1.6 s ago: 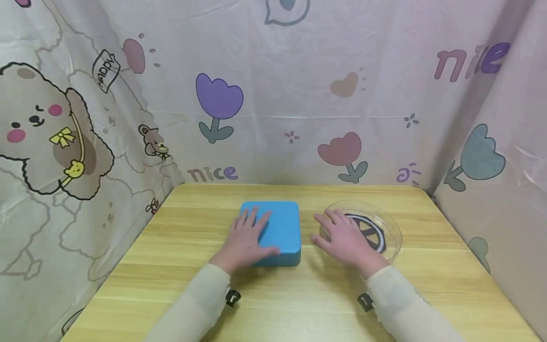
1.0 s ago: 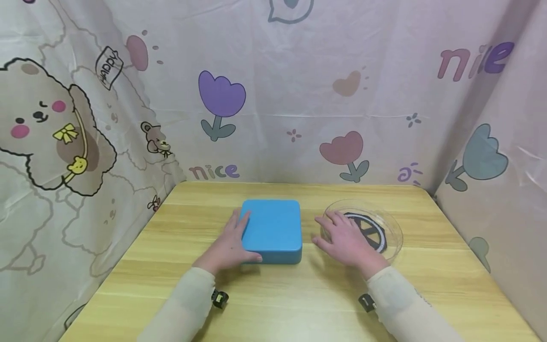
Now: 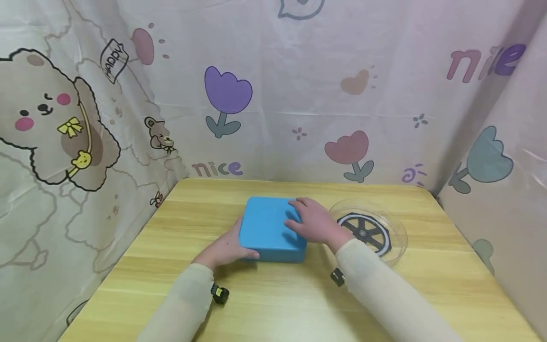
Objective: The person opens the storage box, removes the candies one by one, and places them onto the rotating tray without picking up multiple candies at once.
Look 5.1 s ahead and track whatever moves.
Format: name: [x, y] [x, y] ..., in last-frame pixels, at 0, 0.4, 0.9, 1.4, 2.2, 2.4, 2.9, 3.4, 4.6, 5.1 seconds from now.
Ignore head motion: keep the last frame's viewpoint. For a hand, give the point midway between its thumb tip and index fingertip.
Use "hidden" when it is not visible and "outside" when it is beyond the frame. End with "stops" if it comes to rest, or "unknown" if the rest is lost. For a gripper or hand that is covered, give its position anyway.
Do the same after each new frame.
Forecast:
right hand: [281, 213] [264, 201] unknown

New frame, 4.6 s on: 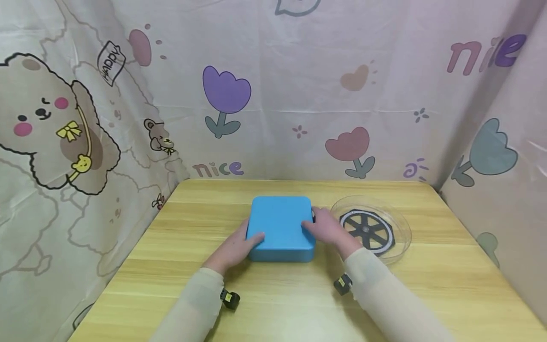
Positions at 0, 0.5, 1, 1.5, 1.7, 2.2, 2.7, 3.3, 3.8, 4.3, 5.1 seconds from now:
blue square box lid: [281, 222] [281, 222] [279, 218] [271, 214] [263, 212] [242, 210] [223, 213] [212, 220] [212, 231] stops
left hand: [252, 225] [250, 223] [248, 220] [239, 217] [231, 216] [212, 214] [195, 215] [190, 220] [194, 233] [197, 236] [219, 217]
right hand: [300, 217] [304, 217] [303, 210] [296, 207] [286, 208] [260, 212] [231, 219] [209, 228] [209, 241] [210, 246] [226, 224]

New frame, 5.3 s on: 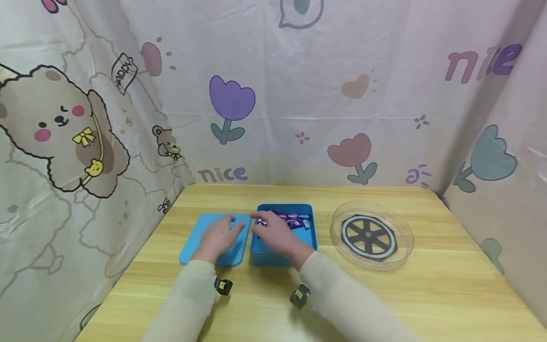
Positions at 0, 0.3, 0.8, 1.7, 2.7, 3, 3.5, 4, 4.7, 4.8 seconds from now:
purple wrapped candy: [294, 224] hidden hidden hidden hidden hidden [286, 223] [309, 210] [359, 207] [360, 208]
left hand: [232, 221] [244, 222] stops
right hand: [243, 221] [260, 218] [278, 219] [283, 225] [286, 233] [283, 231] [279, 231] [302, 212] [355, 211] [356, 211]

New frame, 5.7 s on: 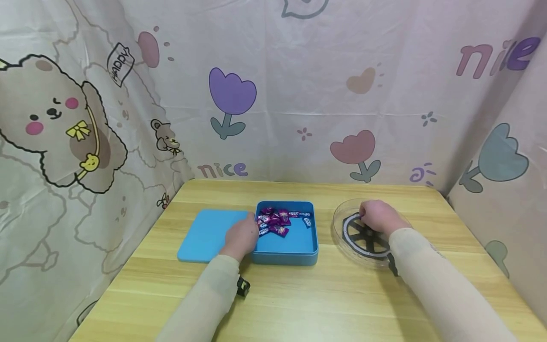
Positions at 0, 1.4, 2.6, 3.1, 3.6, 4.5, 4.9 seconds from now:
purple wrapped candy: [279, 231] [279, 231] [281, 232] [285, 234] [284, 234] [331, 201] [365, 205]
right hand: [360, 219] [277, 225] [274, 239] [279, 242] [279, 240] [326, 206] [361, 209]

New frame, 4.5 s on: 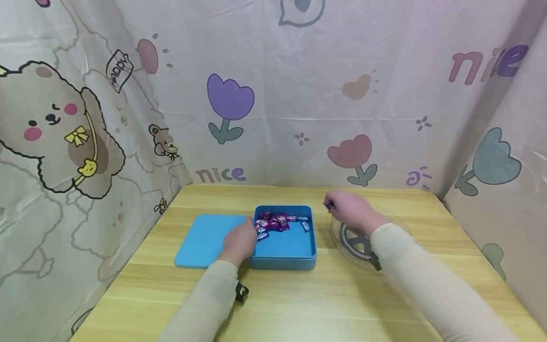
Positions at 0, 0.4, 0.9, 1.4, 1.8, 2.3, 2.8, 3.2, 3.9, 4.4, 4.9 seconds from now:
purple wrapped candy: [329, 204] [363, 208] [370, 217] [371, 224] stops
right hand: [324, 210] [359, 213] [367, 221] [365, 223] [348, 214] [309, 211] [285, 217] [276, 222] [283, 233] [283, 237] [284, 233]

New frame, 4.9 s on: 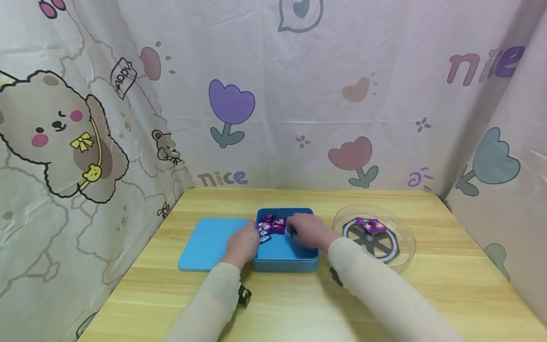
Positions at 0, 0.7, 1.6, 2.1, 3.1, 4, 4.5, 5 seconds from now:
purple wrapped candy: [291, 230] [329, 210] [352, 225] [349, 225] [353, 229] stops
purple wrapped candy: [278, 228] [278, 228] [278, 228] [278, 228] [278, 228] [277, 229] [284, 239] [288, 243]
right hand: [286, 235] [323, 214] [349, 231] [343, 229] [279, 230] [271, 238] [279, 244] [282, 247]

